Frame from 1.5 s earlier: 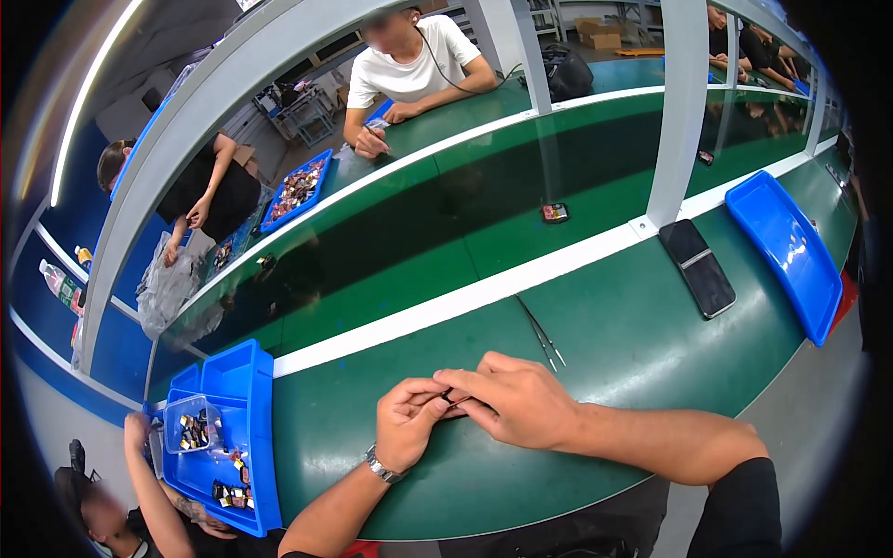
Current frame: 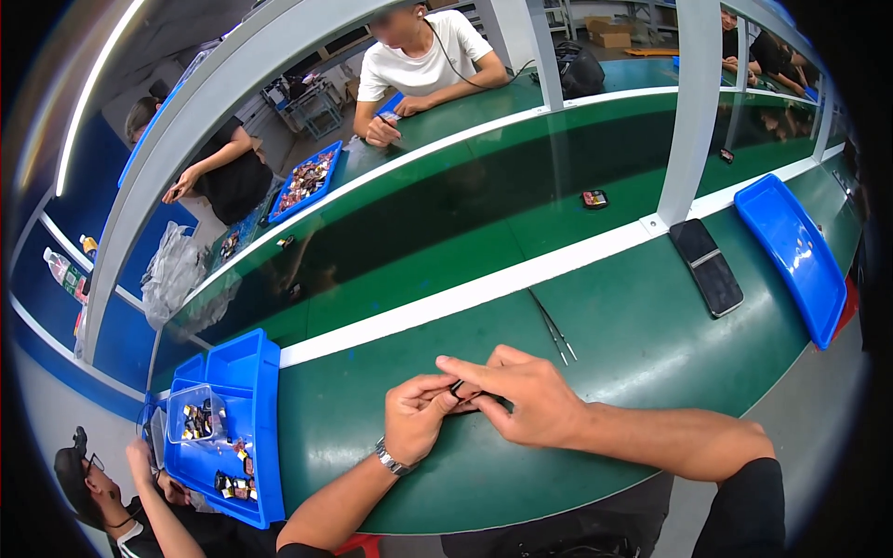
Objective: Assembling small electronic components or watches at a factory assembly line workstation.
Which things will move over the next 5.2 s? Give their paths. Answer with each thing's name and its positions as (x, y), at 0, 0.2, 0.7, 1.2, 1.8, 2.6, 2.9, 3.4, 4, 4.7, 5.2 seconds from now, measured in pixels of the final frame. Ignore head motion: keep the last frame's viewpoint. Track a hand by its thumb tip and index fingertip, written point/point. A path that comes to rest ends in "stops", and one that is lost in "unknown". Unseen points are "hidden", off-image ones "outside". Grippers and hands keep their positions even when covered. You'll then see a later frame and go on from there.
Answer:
left hand: (449, 395)/(455, 379) (445, 394)/(450, 376) (442, 393)/(447, 373) (449, 380)/(452, 360) (451, 376)/(457, 356) (456, 379)/(463, 358) (457, 382)/(464, 361) (457, 384)/(464, 366) (453, 387)/(456, 368) (452, 384)/(456, 364) (458, 385)/(461, 370)
right hand: (477, 402)/(444, 360) (478, 401)/(443, 374) (477, 399)/(449, 366) (482, 389)/(456, 362) (479, 385)/(471, 373) (483, 387)/(475, 379) (478, 387)/(471, 378) (480, 394)/(467, 378) (478, 393)/(463, 369) (479, 388)/(470, 382) (480, 384)/(472, 372)

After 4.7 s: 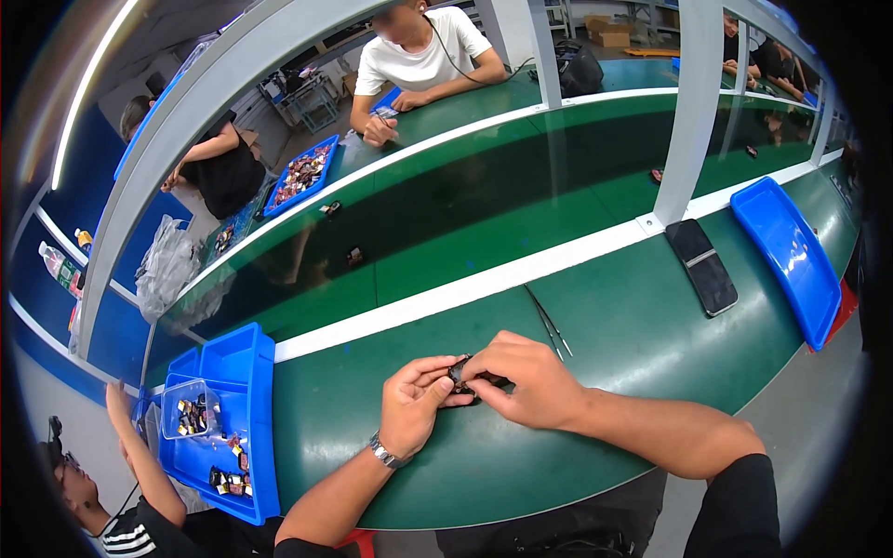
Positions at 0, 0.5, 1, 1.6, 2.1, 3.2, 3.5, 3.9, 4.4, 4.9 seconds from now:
small black watch module: (465, 377) (469, 385) (488, 369) (496, 362) (477, 370) (487, 374) (480, 362) (478, 373) (474, 376) (489, 365)
left hand: (449, 378)/(453, 358) (455, 378)/(458, 364) (475, 367)/(479, 364) (482, 367)/(482, 363) (467, 372)/(469, 368) (466, 373)/(470, 363) (469, 374)/(471, 363) (471, 383)/(471, 375) (468, 381)/(468, 374) (482, 377)/(479, 375)
right hand: (476, 382)/(468, 375) (477, 378)/(470, 365) (497, 362)/(495, 353) (501, 356)/(500, 346) (488, 364)/(487, 353) (492, 369)/(488, 362) (488, 360)/(482, 355) (487, 374)/(482, 366) (484, 373)/(480, 365) (498, 364)/(496, 361)

